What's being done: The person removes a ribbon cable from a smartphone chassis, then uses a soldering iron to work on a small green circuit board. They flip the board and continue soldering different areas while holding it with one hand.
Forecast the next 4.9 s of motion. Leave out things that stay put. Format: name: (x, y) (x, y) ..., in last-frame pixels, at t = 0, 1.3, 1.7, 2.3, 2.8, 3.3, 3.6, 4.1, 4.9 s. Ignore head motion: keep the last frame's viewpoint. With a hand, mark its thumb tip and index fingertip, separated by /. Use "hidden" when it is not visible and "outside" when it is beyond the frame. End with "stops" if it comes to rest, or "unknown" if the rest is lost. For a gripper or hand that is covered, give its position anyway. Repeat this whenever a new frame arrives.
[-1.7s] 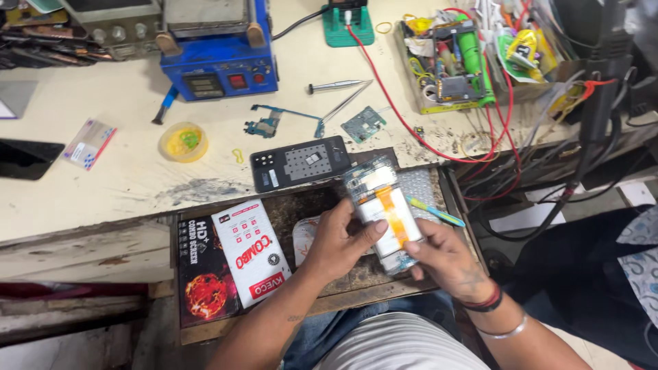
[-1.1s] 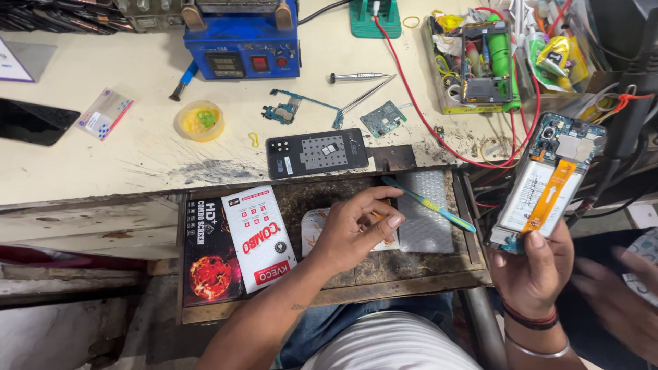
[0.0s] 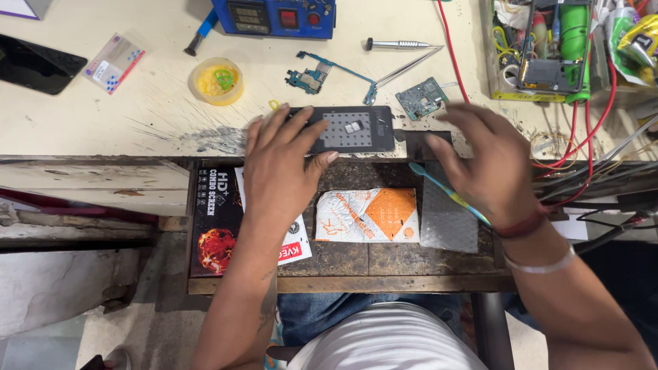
small green circuit board: (423, 99) (409, 177) (375, 224) (379, 227) (379, 227) (379, 227) (379, 227) (374, 224) (367, 228)
orange and white padded pouch: (366, 215) (364, 187) (352, 170) (357, 173) (360, 174) (363, 178) (363, 178) (360, 169) (350, 176)
left hand: (336, 154)/(324, 119) (356, 214)/(361, 171) (349, 188)/(347, 161) (348, 182)/(347, 178) (342, 184)/(346, 180) (326, 123)/(340, 111) (341, 137)/(348, 132) (355, 190)/(357, 175) (376, 242)/(383, 207)
right hand: (434, 141)/(446, 118) (407, 199)/(415, 148) (365, 240)/(375, 206) (380, 186)/(385, 180) (390, 184)/(395, 179) (378, 119)/(368, 115) (398, 148)/(394, 140) (383, 246)/(378, 221) outside

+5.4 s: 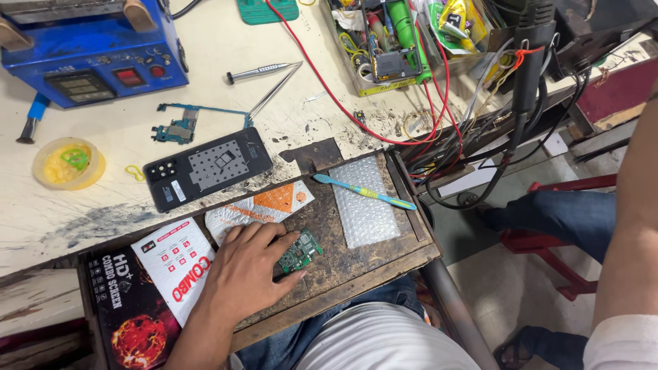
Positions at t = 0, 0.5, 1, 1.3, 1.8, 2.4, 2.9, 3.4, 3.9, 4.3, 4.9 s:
small green circuit board: (298, 253) (301, 248) (305, 247) (304, 250) (302, 255) (303, 239) (306, 233) (304, 236) (302, 236) stops
green-handled soldering iron: hidden hidden hidden hidden hidden (424, 247) (386, 245) (375, 235) (371, 222) stops
left hand: (300, 276)/(293, 234) (306, 275)/(296, 232) (311, 277)/(303, 236) (308, 285)/(299, 243) (302, 304)/(290, 260) (304, 275)/(289, 232) (303, 255)/(278, 226) (290, 251)/(273, 219) (280, 241)/(275, 211) (282, 246)/(278, 214) (279, 247)/(275, 215)
right hand: (579, 74)/(571, 77) (612, 156)/(595, 155) (624, 159)/(600, 157) (619, 143)/(587, 139) unknown

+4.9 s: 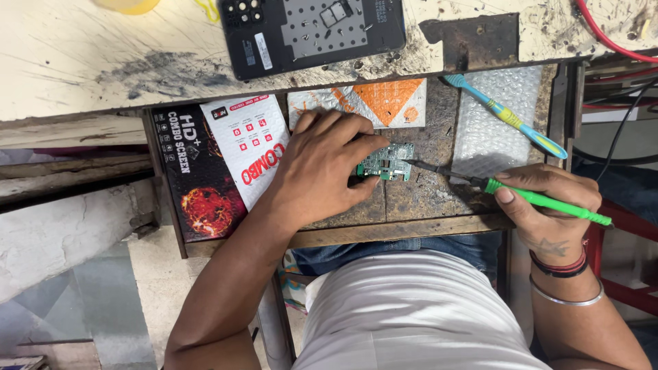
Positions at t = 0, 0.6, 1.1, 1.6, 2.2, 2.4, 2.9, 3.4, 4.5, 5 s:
small green circuit board: (386, 161) (390, 169) (390, 181) (393, 177) stops
left hand: (374, 185)/(382, 144) (380, 194)/(389, 152) (381, 205)/(392, 164) (383, 202)/(394, 162) stops

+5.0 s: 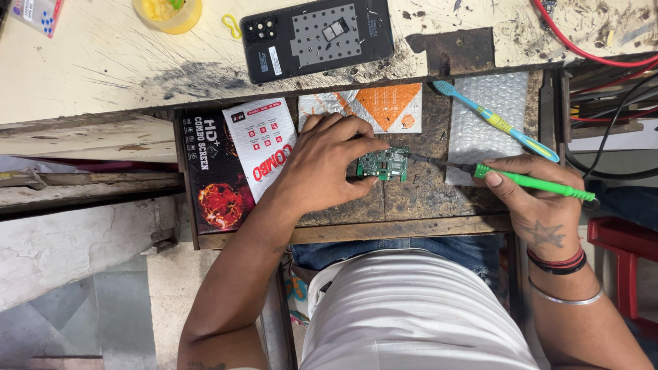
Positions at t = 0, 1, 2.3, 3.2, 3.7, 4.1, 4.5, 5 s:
green-handled soldering iron: (496, 175) (503, 177) (516, 186) (510, 182) (505, 184) (506, 176) (502, 175) (500, 175)
left hand: (371, 187)/(384, 148) (373, 186)/(388, 146) (365, 175)/(372, 160) (339, 166)/(352, 163) (367, 168)/(370, 152) (367, 190)/(369, 135) (369, 184)/(369, 137) (370, 186)/(371, 139)
right hand: (486, 175)/(488, 170) (493, 180)/(489, 173) (508, 187)/(494, 176) (504, 183)/(492, 172) (488, 193)/(491, 176) (493, 176)/(500, 168) stops

